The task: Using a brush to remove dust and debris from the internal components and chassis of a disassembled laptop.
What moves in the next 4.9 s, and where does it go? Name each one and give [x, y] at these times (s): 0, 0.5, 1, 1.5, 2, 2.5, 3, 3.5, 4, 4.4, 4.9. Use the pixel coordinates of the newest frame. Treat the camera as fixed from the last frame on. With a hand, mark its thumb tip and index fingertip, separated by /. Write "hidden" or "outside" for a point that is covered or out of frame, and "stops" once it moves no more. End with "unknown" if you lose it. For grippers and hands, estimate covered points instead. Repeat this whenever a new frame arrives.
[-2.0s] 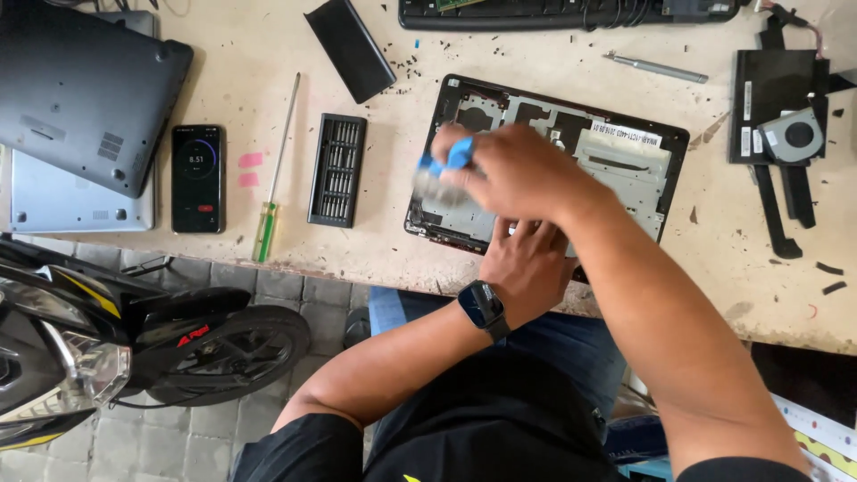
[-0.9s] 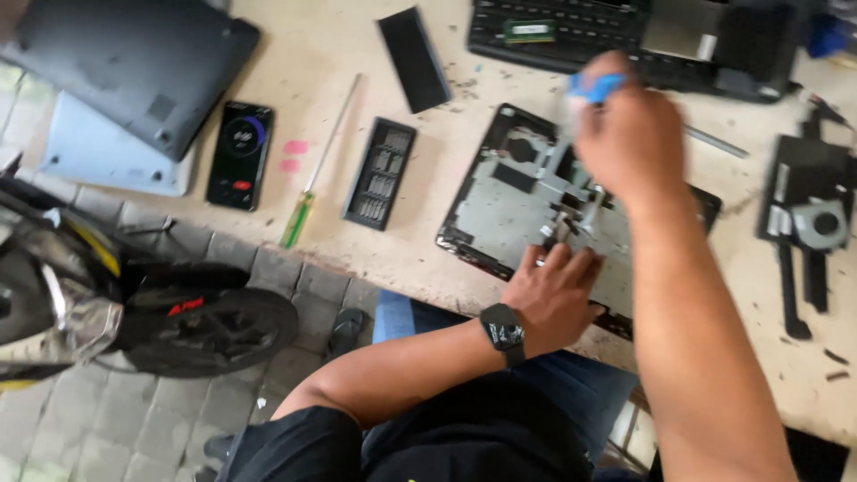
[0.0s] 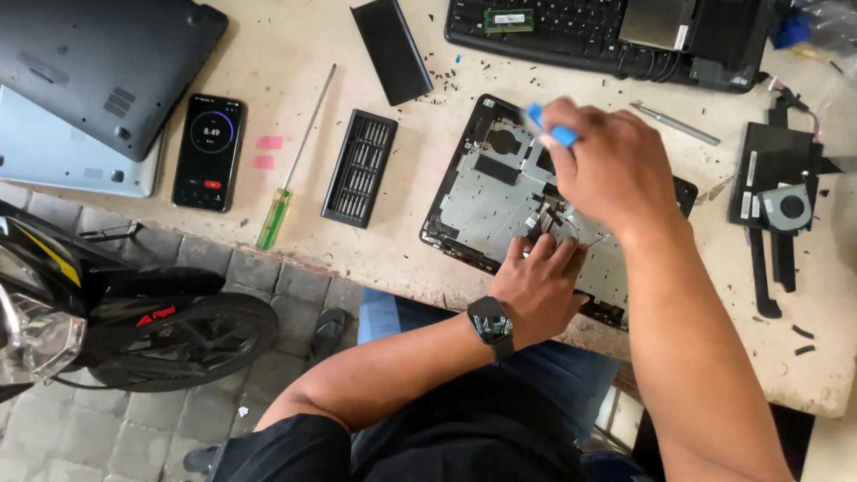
blue-handled paintbrush: [541, 122] [448, 187] [539, 126] [588, 65] [664, 136] [715, 221] [783, 296] [719, 309] [734, 302] stops
disassembled laptop chassis: [556, 212] [556, 212] [556, 212] [556, 212] [556, 212] [556, 212] [556, 212] [556, 212] [556, 212] [559, 217] [536, 227]
left hand: [584, 297]/[582, 246] [588, 297]/[577, 250] [582, 302]/[579, 247] [581, 302]/[579, 248] [583, 303]/[582, 249] [583, 301]/[584, 249] [579, 286]/[594, 252] [470, 204]/[452, 167] [473, 213]/[447, 173] [459, 198]/[441, 174] [415, 205]/[428, 193]
right hand: [554, 140]/[550, 133] [454, 202]/[453, 195] [537, 136]/[542, 142] [595, 77]/[607, 68] [676, 147]/[675, 138] [740, 246]/[723, 227] [777, 326]/[789, 311] [661, 368]/[708, 320] [628, 335]/[663, 305] [637, 322]/[661, 301] [636, 318]/[665, 301]

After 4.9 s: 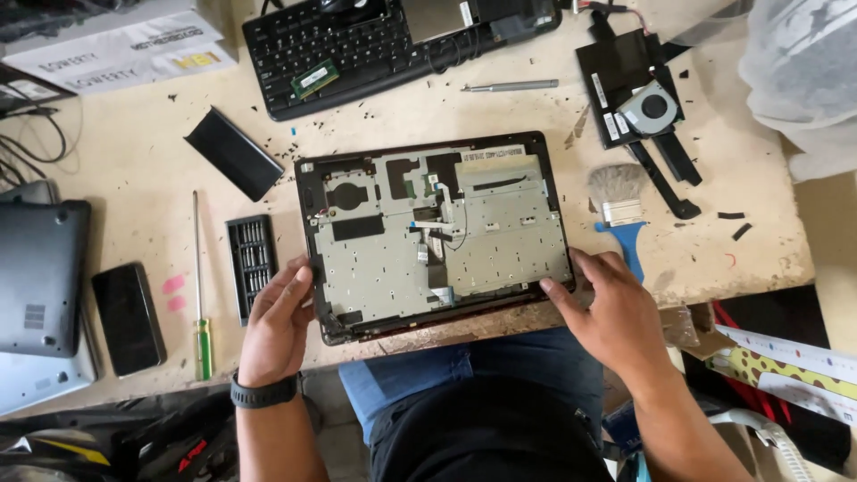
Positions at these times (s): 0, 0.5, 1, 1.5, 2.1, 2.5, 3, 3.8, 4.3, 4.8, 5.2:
disassembled laptop chassis: [434, 237] [433, 253] [433, 260] [414, 254] [413, 206] [436, 248] [455, 248] [458, 274] [417, 222] [416, 241] [420, 240]
left hand: [304, 279]/[317, 258] [322, 306]/[323, 274] [325, 314]/[332, 287] [320, 325]/[327, 269] [380, 353]/[355, 283] outside/[321, 373] [314, 403]/[371, 327] [379, 303]/[374, 272] [402, 323]/[382, 293] [383, 320]/[333, 281] [309, 289]/[296, 272]
right hand: [546, 284]/[571, 252] [547, 289]/[571, 252] [551, 293]/[572, 249] [551, 310]/[617, 249] [457, 413]/[514, 286] [489, 437]/[542, 292] [594, 382]/[607, 265] [602, 241]/[570, 202] [545, 205]/[566, 149] [541, 203]/[554, 149] [540, 200]/[528, 156]

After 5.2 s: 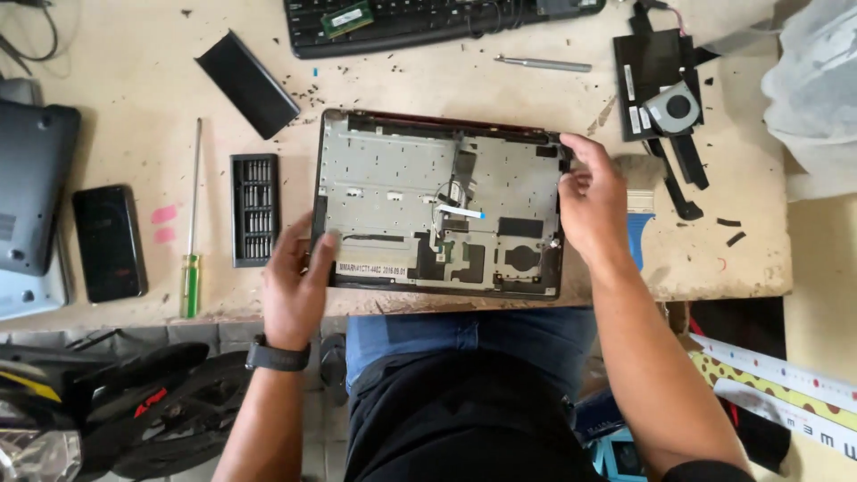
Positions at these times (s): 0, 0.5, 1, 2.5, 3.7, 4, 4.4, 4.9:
blue-handled paintbrush: [639, 213] [639, 213] [626, 215] [381, 153] [437, 59] [468, 61] [388, 78] [453, 64]
disassembled laptop chassis: [442, 204] [469, 194] stops
left hand: [324, 237]/[309, 219] [375, 234]/[348, 204] [401, 267]/[370, 218] [377, 278]/[299, 187] stops
right hand: [566, 181]/[562, 135] [559, 171]/[566, 133] [614, 227]/[642, 209] [366, 164]/[365, 155] [413, 61]/[433, 77] [444, 71]/[487, 100] [367, 84]/[375, 73] [427, 57]/[438, 65]

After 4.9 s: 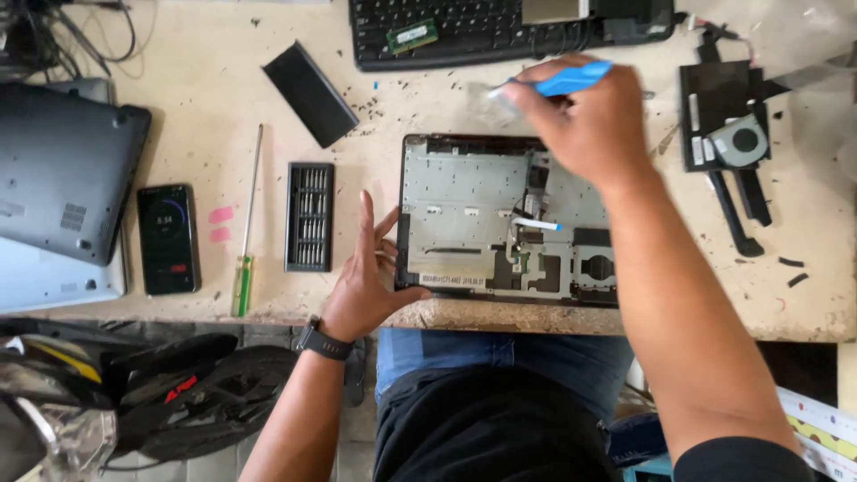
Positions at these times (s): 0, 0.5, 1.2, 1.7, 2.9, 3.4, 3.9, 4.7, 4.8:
blue-handled paintbrush: [533, 90] [500, 136] [517, 138] [639, 134] [668, 254] [620, 221] [658, 209] [702, 198] [701, 169]
left hand: [429, 293]/[361, 197] [430, 292]/[360, 197] [431, 294]/[362, 198] [434, 297]/[371, 200] [516, 195]/[528, 181] [503, 188]/[501, 161] [507, 182]/[508, 155] [514, 242]/[515, 203] [499, 245]/[497, 206]
right hand: [509, 83]/[515, 89] [485, 143]/[507, 132] [498, 153]/[501, 141] [617, 128]/[624, 118] [660, 246]/[661, 237] [613, 201]/[607, 195] [678, 186]/[660, 181] [717, 194]/[723, 154] [708, 174]/[713, 139]

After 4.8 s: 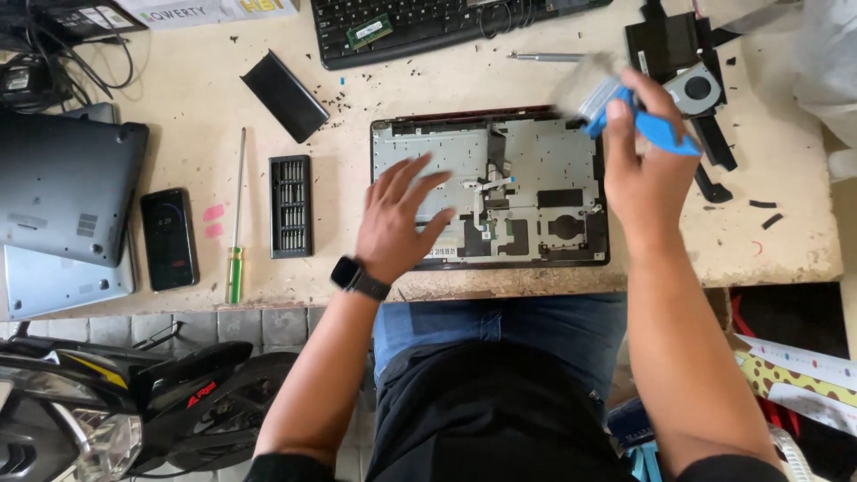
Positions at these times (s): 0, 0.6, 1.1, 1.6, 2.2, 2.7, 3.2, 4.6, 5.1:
blue-handled paintbrush: [616, 104] [584, 47] [585, 61] [535, 94] [617, 141] [639, 159] [627, 178] [603, 175] [580, 208]
left hand: [454, 208]/[449, 172] [443, 274]/[416, 208] [440, 271]/[414, 207] [440, 271]/[414, 208] [440, 269]/[417, 210] [441, 271]/[418, 212] [442, 273]/[418, 215] [440, 271]/[420, 223] [440, 271]/[420, 224]
right hand: [618, 106]/[625, 75] [571, 28]/[556, 20] [567, 58]/[553, 61] [520, 85]/[510, 83] [607, 134]/[597, 126] [628, 158]/[610, 146] [617, 183]/[599, 168] [587, 166]/[584, 157] [574, 213]/[562, 200]

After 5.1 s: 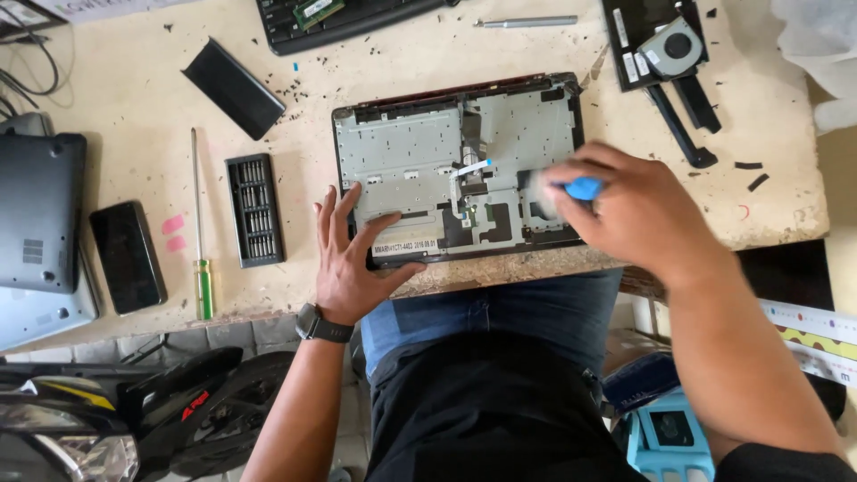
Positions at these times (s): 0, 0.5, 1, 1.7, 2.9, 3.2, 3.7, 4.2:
blue-handled paintbrush: [565, 190] [570, 153] [575, 162] [583, 106] [370, 144] [364, 195] [357, 176] [361, 143]
left hand: [423, 266]/[398, 219] [423, 265]/[397, 217] [424, 267]/[397, 214] [418, 266]/[353, 192] [409, 258]/[284, 186] [409, 258]/[297, 186] stops
right hand: [559, 196]/[546, 183] [548, 164]/[546, 139] [562, 160]/[557, 150] [562, 102]/[562, 82] [356, 158]/[341, 139] [359, 205]/[342, 193] [368, 190]/[342, 180] [367, 167]/[355, 162]

